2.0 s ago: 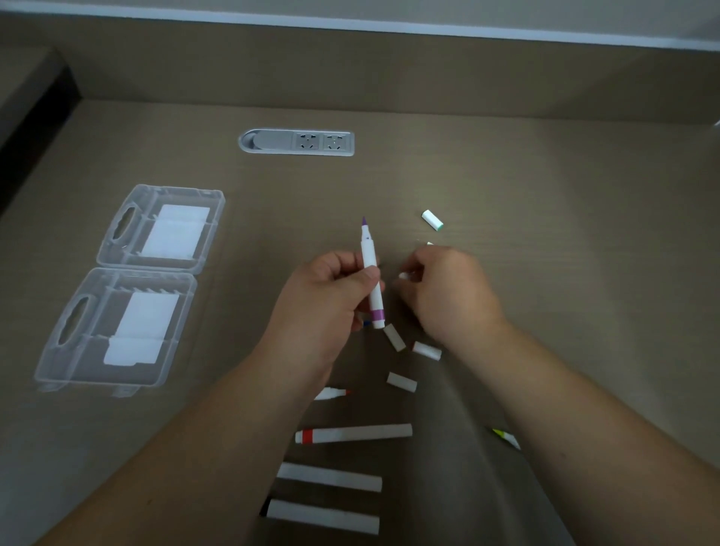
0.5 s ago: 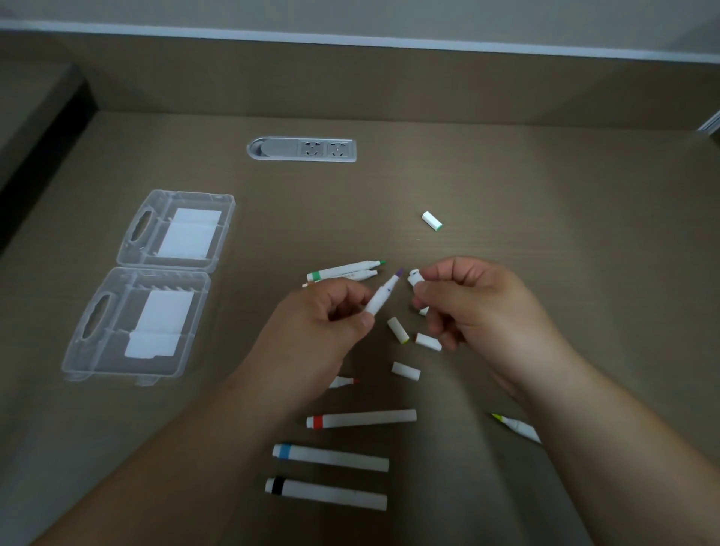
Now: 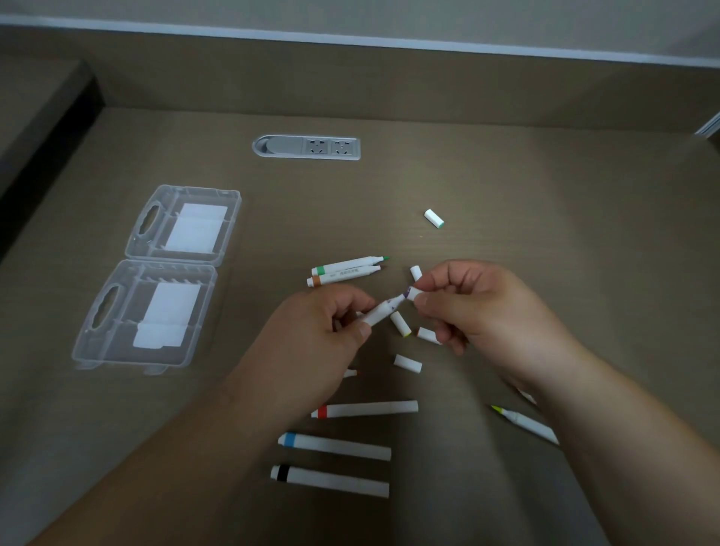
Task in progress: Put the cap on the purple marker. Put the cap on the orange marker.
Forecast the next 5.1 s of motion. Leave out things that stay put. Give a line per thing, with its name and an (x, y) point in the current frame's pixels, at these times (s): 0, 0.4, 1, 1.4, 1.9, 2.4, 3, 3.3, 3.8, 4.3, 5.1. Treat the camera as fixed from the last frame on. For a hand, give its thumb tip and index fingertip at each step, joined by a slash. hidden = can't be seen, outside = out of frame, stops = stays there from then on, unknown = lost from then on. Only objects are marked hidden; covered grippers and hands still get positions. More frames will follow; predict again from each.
purple marker: (374, 316) (360, 347) (319, 343) (338, 352) stops
white cap with purple end: (415, 294) (402, 334) (357, 355) stops
orange marker: (349, 373) (349, 373) (349, 373) (330, 376) (344, 355) (377, 312) (367, 315) (363, 310) (362, 303) (364, 313) (380, 333)
white cap with yellow end: (401, 324) (401, 324) (401, 324) (401, 324) (401, 324) (401, 324) (398, 318) (396, 319) (392, 330) (389, 340) (389, 340)
left hand: (369, 319)/(388, 310) (362, 348)/(376, 350) (321, 338)/(335, 321) (328, 372)/(336, 361) (341, 357)/(348, 350) (374, 296)/(380, 297) (364, 303)/(370, 302) (362, 298)/(368, 300) (362, 292)/(367, 295) (363, 302)/(371, 306) (378, 324)/(382, 317)
right hand: (414, 298)/(413, 300) (390, 338)/(390, 338) (428, 302)/(421, 301) (435, 323)/(433, 326) (406, 362)/(399, 360) (402, 363)/(399, 360) (386, 314)/(392, 308) (391, 301)/(395, 309) (378, 326)/(387, 325) (423, 336)/(425, 321) (421, 331)/(428, 328)

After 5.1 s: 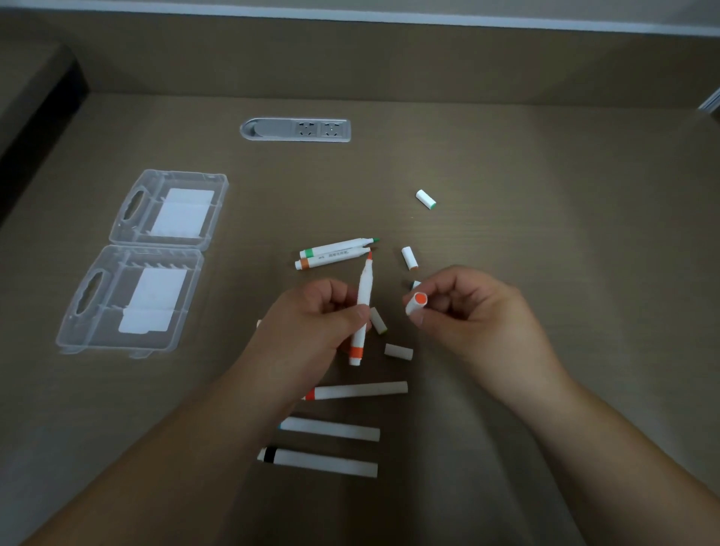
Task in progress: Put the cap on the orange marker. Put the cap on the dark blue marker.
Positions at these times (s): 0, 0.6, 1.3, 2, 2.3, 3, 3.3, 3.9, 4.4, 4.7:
orange marker: (362, 310) (377, 333) (343, 357) (333, 362) stops
white cap with orange end: (417, 302) (403, 285) (375, 351) (369, 370) stops
dark blue marker: (321, 296) (321, 296) (321, 296) (330, 295) (336, 290) (364, 270) (351, 272) (357, 275) (365, 275) (367, 278)
white cap with dark blue end: (398, 352) (398, 352) (398, 352) (398, 352) (398, 352) (398, 352) (398, 352) (399, 321) stops
white cap with cyan end: (415, 285) (415, 285) (415, 285) (427, 297) (426, 293) (418, 310) stops
left hand: (364, 303)/(369, 296) (382, 335)/(385, 329) (343, 354)/(347, 345) (323, 285)/(325, 277) (327, 288)/(332, 288) (365, 271)/(368, 271) (351, 273)/(355, 271) (356, 274)/(360, 272) (365, 276)/(371, 275) (366, 278)/(370, 274)
right hand: (408, 308)/(414, 305) (399, 296)/(409, 277) (456, 290)/(452, 289) (429, 300)/(424, 299) (425, 300)/(419, 291) (415, 316)/(408, 302) (413, 319)/(409, 297) (393, 329)/(394, 325) (394, 331)/(390, 316) (392, 329)/(389, 322)

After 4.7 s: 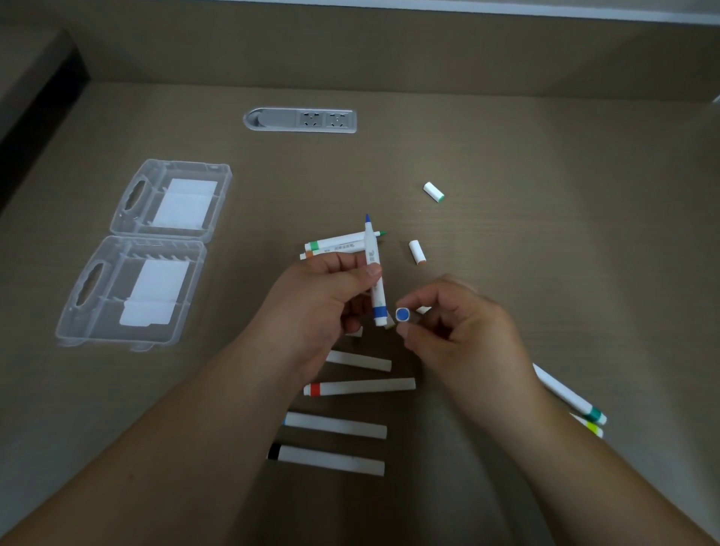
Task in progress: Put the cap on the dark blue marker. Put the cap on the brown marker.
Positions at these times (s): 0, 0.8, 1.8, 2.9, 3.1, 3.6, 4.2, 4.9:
dark blue marker: (375, 271) (388, 307) (336, 338) stops
white cap with dark blue end: (403, 315) (415, 271) (370, 348) (377, 346) stops
brown marker: (340, 249) (340, 249) (340, 249) (341, 243) (337, 255) (353, 236) (362, 248) (386, 253)
white cap with yellow end: (390, 321) (390, 321) (390, 321) (378, 306) (381, 300) (393, 276) (418, 332) (418, 332)
left hand: (374, 271)/(378, 267) (391, 314)/(390, 312) (331, 331)/(349, 320) (344, 254)/(344, 256) (344, 256)/(347, 246) (354, 253)/(364, 241) (361, 261)/(370, 247) (382, 265)/(391, 251)
right hand: (401, 324)/(398, 316) (408, 279)/(418, 266) (436, 296)/(435, 290) (368, 300)/(388, 299) (377, 296)/(387, 297) (379, 267)/(387, 278) (416, 312)/(423, 304) (417, 311)/(417, 300)

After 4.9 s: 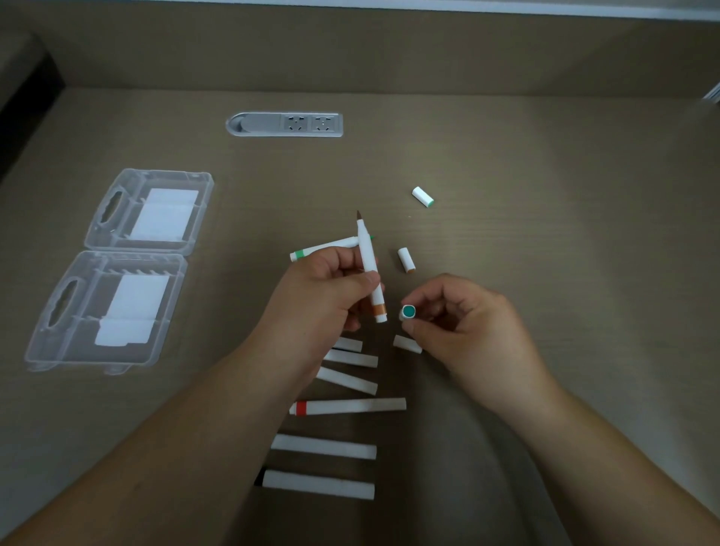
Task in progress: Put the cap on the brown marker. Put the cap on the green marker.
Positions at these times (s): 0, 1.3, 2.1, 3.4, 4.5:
brown marker: (370, 267) (347, 270) (361, 295) (333, 296) (321, 299)
white cap with brown end: (406, 260) (395, 262) (415, 256) (374, 286) (367, 302)
green marker: (328, 247) (328, 247) (328, 247) (328, 245) (311, 216)
white cap with green end: (423, 197) (423, 197) (423, 197) (423, 197) (382, 217)
left hand: (368, 276)/(378, 261) (346, 280)/(354, 265) (358, 301)/(376, 286) (326, 249)/(322, 233) (318, 229)/(328, 233)
right hand: (406, 324)/(405, 313) (398, 266)/(393, 264) (416, 260)/(416, 253) (365, 290)/(360, 283) (384, 222)/(384, 224)

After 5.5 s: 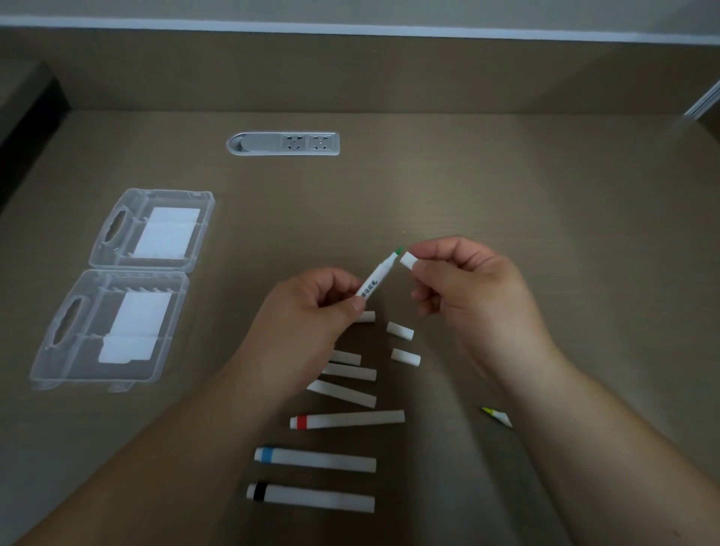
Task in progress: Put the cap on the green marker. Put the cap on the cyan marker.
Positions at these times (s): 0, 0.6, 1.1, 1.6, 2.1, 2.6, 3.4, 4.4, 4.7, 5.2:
green marker: (368, 289) (365, 316) (360, 317) (353, 323) (356, 341) (364, 346) stops
white cap with green end: (409, 261) (417, 284) (402, 302) (395, 321) (394, 348) stops
cyan marker: hidden (533, 401) (533, 401) (533, 401) (533, 401) (527, 391) (373, 327) (370, 323) (369, 324) (361, 326)
white cap with yellow end: (406, 357) (406, 357) (406, 357) (406, 357) (406, 357) (406, 357) (406, 357) (406, 357) (420, 355) (416, 375)
left hand: (363, 296)/(374, 293) (360, 315)/(376, 313) (355, 316)/(370, 318) (347, 318)/(360, 314) (348, 335)/(360, 321) (372, 336)/(380, 322) (376, 304)/(376, 301) (369, 295)/(378, 304) (365, 296)/(375, 302) (357, 300)/(367, 303)
right hand: (415, 266)/(412, 258) (416, 280)/(410, 275) (404, 298)/(394, 291) (445, 285)/(445, 280) (516, 347)/(520, 352) (536, 403)/(542, 403) (419, 348)/(422, 342) (396, 348)/(397, 353) (411, 362)/(420, 356) (405, 317)/(405, 314)

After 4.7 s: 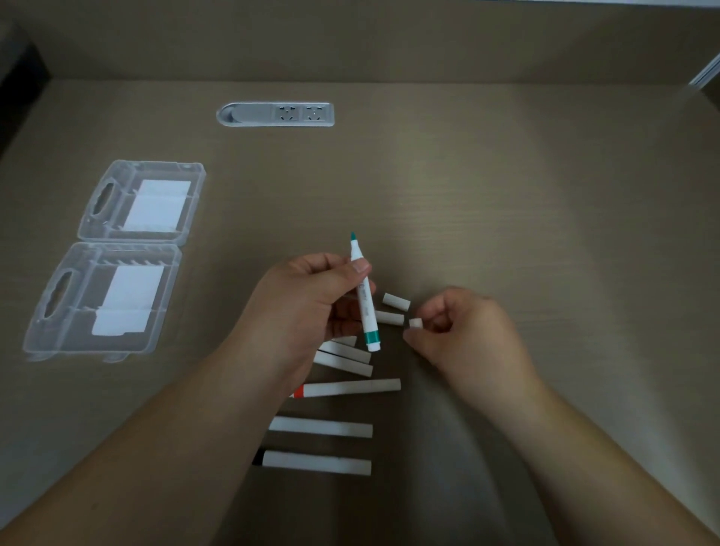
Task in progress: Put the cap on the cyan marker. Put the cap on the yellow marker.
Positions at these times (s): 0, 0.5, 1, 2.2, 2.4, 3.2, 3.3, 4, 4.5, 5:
cyan marker: (364, 293) (357, 295) (357, 283) (385, 329) (392, 325) (336, 302) (332, 301) hidden hidden hidden
white cap with cyan end: (396, 302) (394, 302) (401, 302) (421, 286) (426, 300) (373, 313) (366, 328) (366, 328) (366, 328) hidden
yellow marker: hidden hidden hidden hidden hidden (512, 393) (499, 384) (369, 303) (338, 295) (355, 296)
white cap with yellow end: (416, 324) (413, 344) (413, 344) (413, 344) (413, 344) (413, 344) (413, 344) (413, 344) (408, 341) (397, 337)
left hand: (360, 264)/(370, 270) (353, 268)/(362, 272) (353, 256)/(362, 262) (404, 305)/(411, 310) (408, 316)/(413, 322) (322, 307)/(338, 292) (326, 304)/(338, 282) (361, 285)/(369, 295) (330, 272)/(337, 283) (347, 270)/(357, 282)
right hand: (407, 331)/(416, 325) (401, 288)/(401, 284) (399, 314)/(398, 305) (407, 294)/(424, 282) (410, 305)/(426, 294) (519, 410)/(521, 404) (504, 401)/(511, 400) (394, 315)/(410, 301) (407, 348)/(407, 337) (390, 349)/(391, 338)

